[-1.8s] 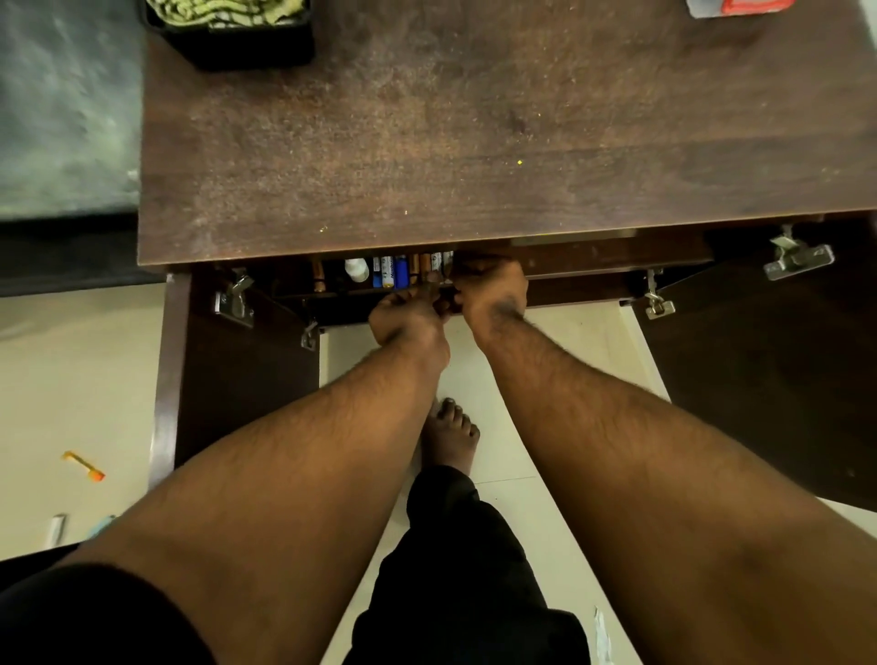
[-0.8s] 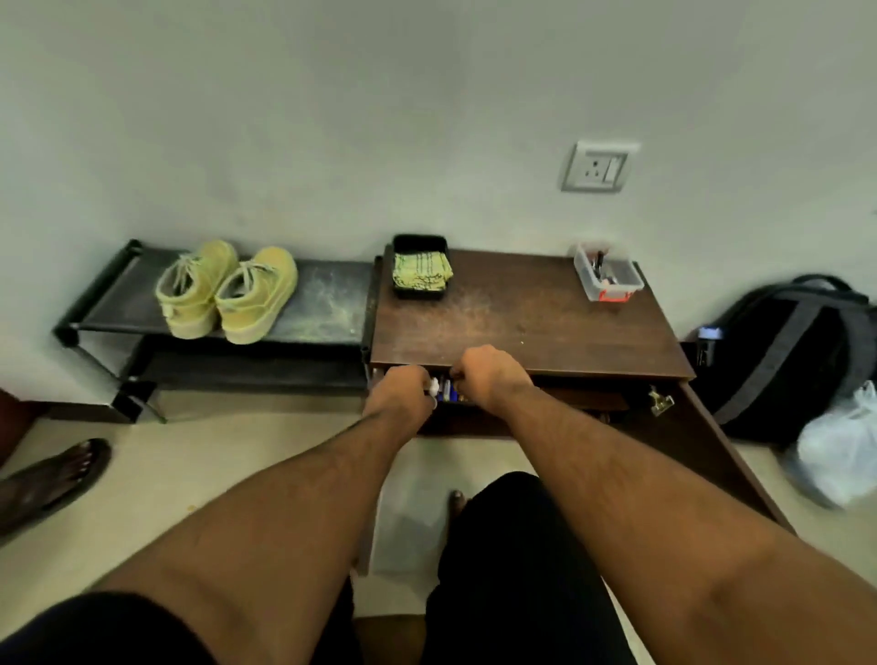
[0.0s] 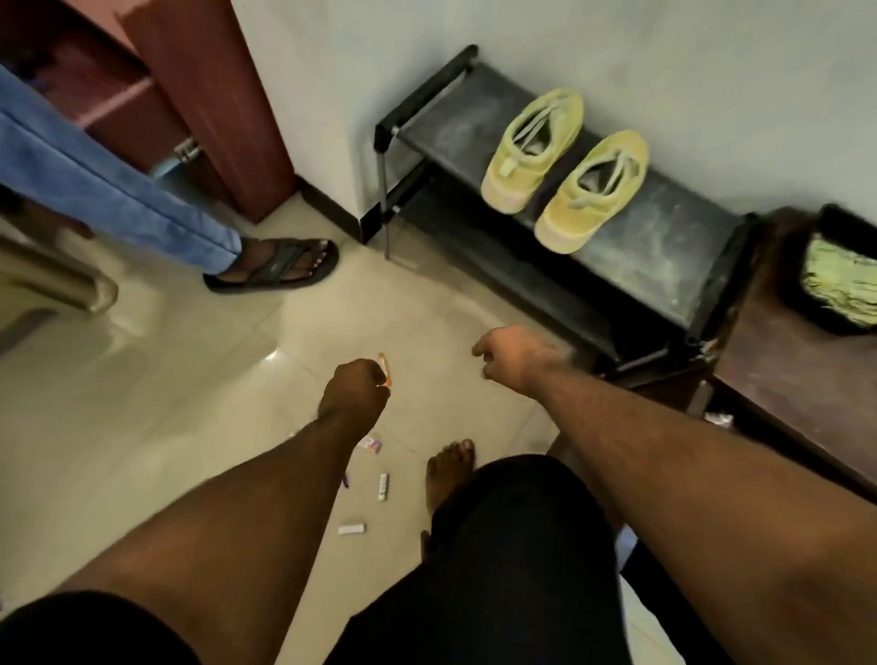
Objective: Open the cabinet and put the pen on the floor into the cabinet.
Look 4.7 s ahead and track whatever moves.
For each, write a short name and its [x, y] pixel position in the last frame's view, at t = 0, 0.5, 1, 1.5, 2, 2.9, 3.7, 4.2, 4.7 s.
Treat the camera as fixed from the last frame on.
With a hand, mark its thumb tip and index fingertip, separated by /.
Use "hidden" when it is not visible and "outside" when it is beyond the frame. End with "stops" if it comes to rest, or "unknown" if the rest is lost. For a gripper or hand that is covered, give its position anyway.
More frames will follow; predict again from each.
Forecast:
white battery: hidden [342, 389] [343, 391] [389, 378] [505, 325] [805, 525] [789, 482] [793, 472] [796, 476]
orange pencil lead case: [385, 370] [385, 370] [384, 363] [437, 369] [601, 344] [853, 567] [812, 489] [804, 480] [806, 482]
left hand: [384, 389]/[382, 380] [343, 418]/[346, 417] [344, 400]/[340, 398] [392, 385]/[388, 389] [504, 351]/[488, 338] [786, 547]/[780, 531] [760, 488]/[749, 485] [780, 475]/[760, 468] [759, 512]/[759, 485]
right hand: [486, 366]/[472, 346] [418, 385]/[407, 371] [394, 383]/[388, 376] [454, 379]/[450, 375] [617, 379]/[619, 375] [819, 596]/[832, 586] [782, 498]/[787, 497] [779, 489]/[774, 482] [800, 521]/[786, 496]

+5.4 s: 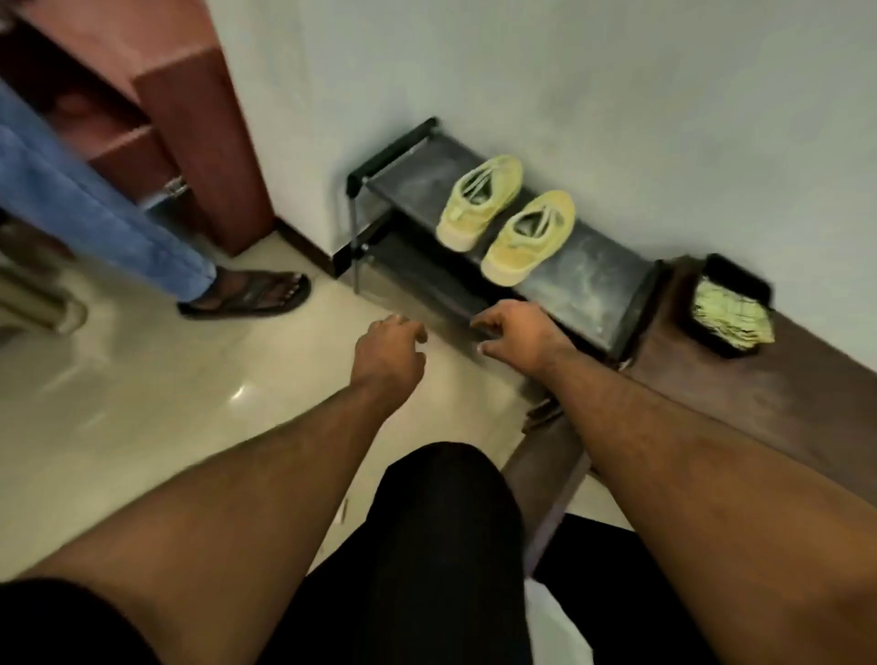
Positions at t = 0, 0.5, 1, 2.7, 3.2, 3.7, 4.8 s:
white and pink eraser: hidden [319, 461] [317, 461] [746, 539] [710, 508] [714, 494] hidden
light blue pen: [305, 421] [305, 421] [313, 439] [813, 592] [739, 525] [736, 509] hidden
left hand: [417, 353]/[422, 336] [303, 491]/[299, 486] [329, 458]/[323, 476] [721, 549]/[730, 547] [691, 521]/[703, 515] [708, 493]/[688, 492] [675, 455]/[659, 446]
right hand: [481, 348]/[474, 321] [375, 424]/[362, 416] [341, 451]/[344, 446] [781, 632]/[780, 636] [717, 556]/[716, 552] [715, 519]/[714, 522] [697, 469]/[685, 451]

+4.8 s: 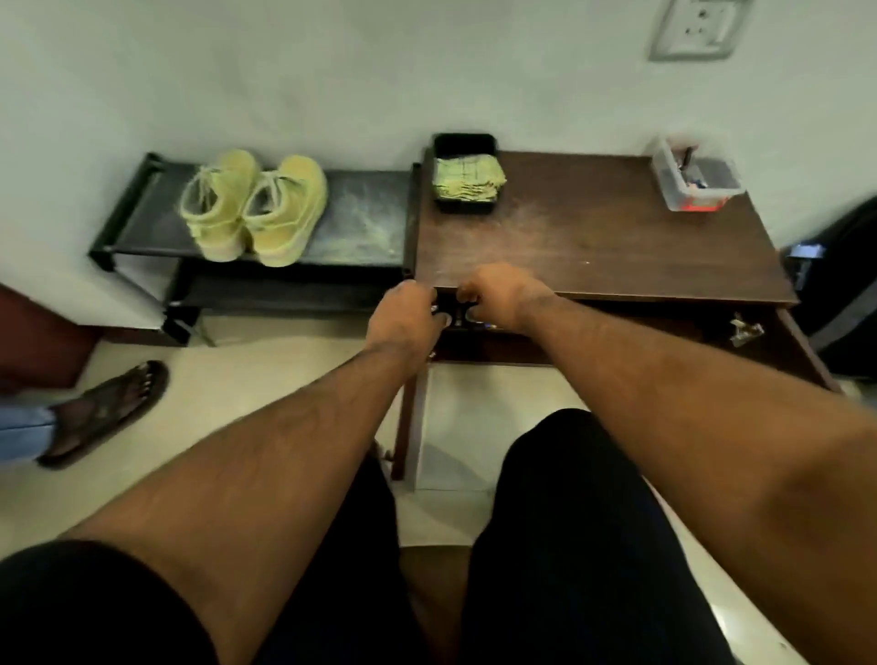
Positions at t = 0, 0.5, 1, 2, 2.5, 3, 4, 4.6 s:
white marker with blue cap: [196, 522] [196, 522] [196, 522] [238, 458] [299, 303] [519, 345] [587, 321] [566, 323]
white and blue tube: [227, 494] [227, 494] [227, 494] [253, 421] [330, 298] [594, 315] [606, 320] [583, 320]
left hand: [444, 314]/[434, 315] [177, 412]/[172, 407] [228, 530]/[225, 533] [255, 467]/[258, 472] [311, 334]/[309, 331] [511, 384]/[501, 380] [585, 332]/[573, 338] [588, 347]/[575, 354]
right hand: [470, 314]/[461, 305] [232, 370]/[225, 360] [259, 441]/[251, 444] [277, 419]/[278, 423] [350, 331]/[343, 321] [591, 360]/[583, 342] [597, 341]/[591, 336] [576, 332]/[578, 325]

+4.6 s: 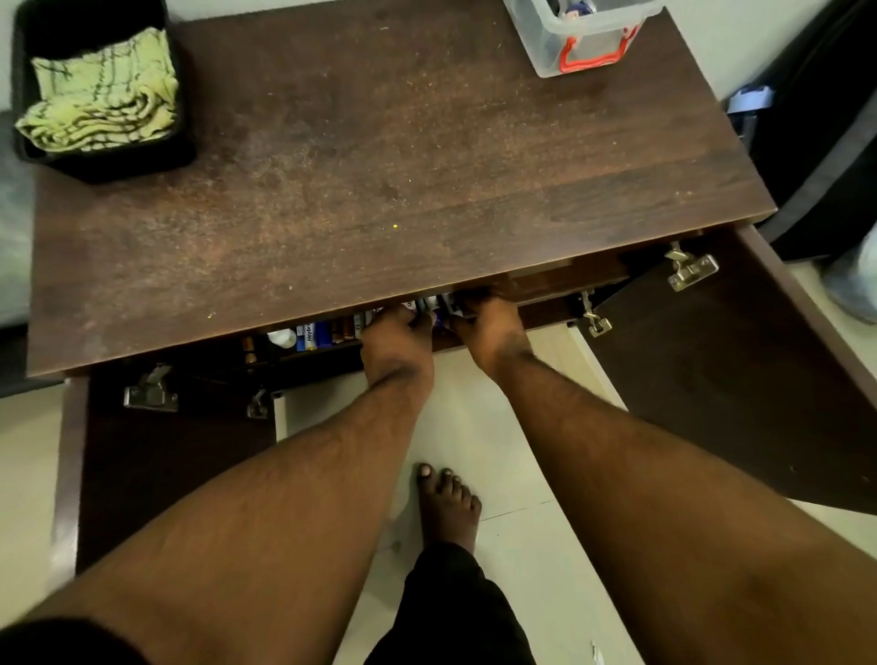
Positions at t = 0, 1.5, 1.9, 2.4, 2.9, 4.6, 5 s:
white battery: outside outside outside outside [18, 640] hidden hidden
white battery: outside outside outside outside [6, 605] [492, 289] [469, 290]
left hand: [471, 334]/[460, 342] outside outside outside [17, 643]/[43, 628] [444, 462]/[463, 440] unknown
right hand: [444, 322]/[449, 305] outside [28, 664]/outside outside [23, 587]/[35, 575] [495, 297]/[502, 295] [485, 289]/[487, 286]

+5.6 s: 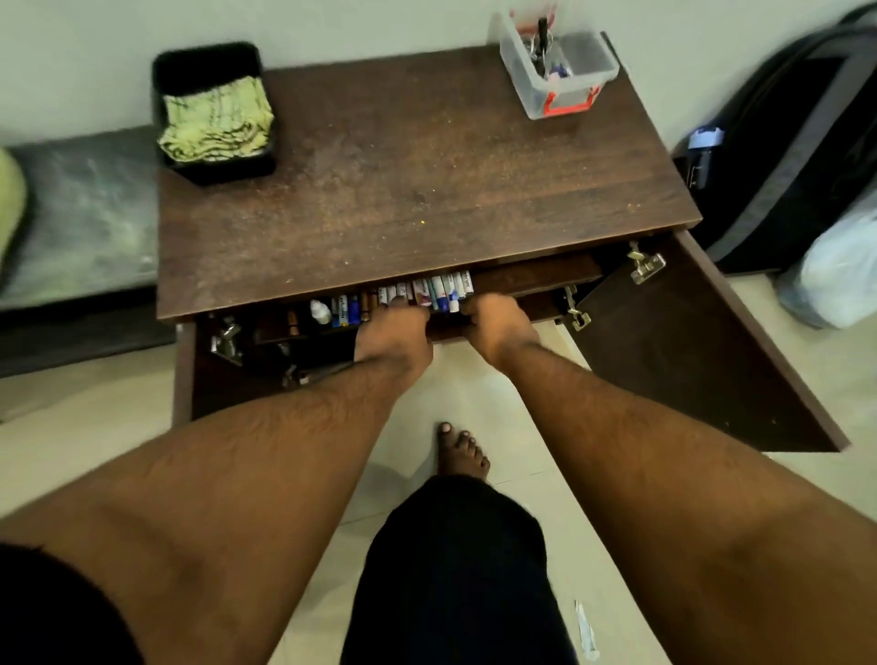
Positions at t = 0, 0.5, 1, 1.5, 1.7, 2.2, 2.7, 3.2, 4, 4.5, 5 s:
white marker with black cap: outside outside outside outside outside outside [29, 648] [24, 418] [380, 359] [490, 300] [471, 286]
teal pencil lead case: outside outside outside outside outside outside [54, 558] [63, 394] [446, 336] [516, 300] [500, 278]
left hand: [419, 332]/[417, 316] outside outside outside outside outside [63, 648]/[69, 653] [73, 440]/[61, 445] [381, 404]/[376, 409] [504, 316]/[488, 317] [453, 426]/[434, 407]
right hand: [466, 329]/[460, 317] [82, 427]/[79, 388] outside [5, 605]/outside [32, 647]/[17, 664] [92, 664]/outside [108, 525]/[78, 547] [105, 404]/[91, 398] [484, 370]/[475, 360] [524, 332]/[522, 323] [504, 306]/[501, 295]

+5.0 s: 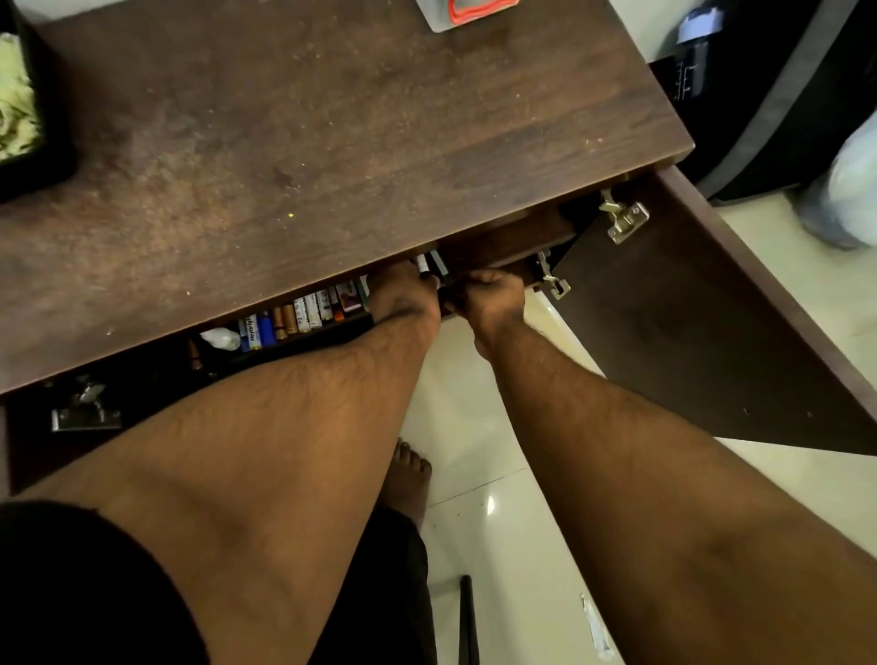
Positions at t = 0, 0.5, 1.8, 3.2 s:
dark brown left cabinet door: [62, 439] [62, 439] [165, 530] [223, 376]
dark brown right cabinet door: [699, 329] [699, 329] [686, 349] [507, 270]
left hand: [425, 432]/[404, 409] [438, 307]/[436, 301] [151, 575]/[148, 540] [243, 406]/[225, 326]
right hand: [452, 295]/[448, 281] [466, 312]/[460, 287] [778, 473]/[746, 385] [369, 318]/[438, 262]

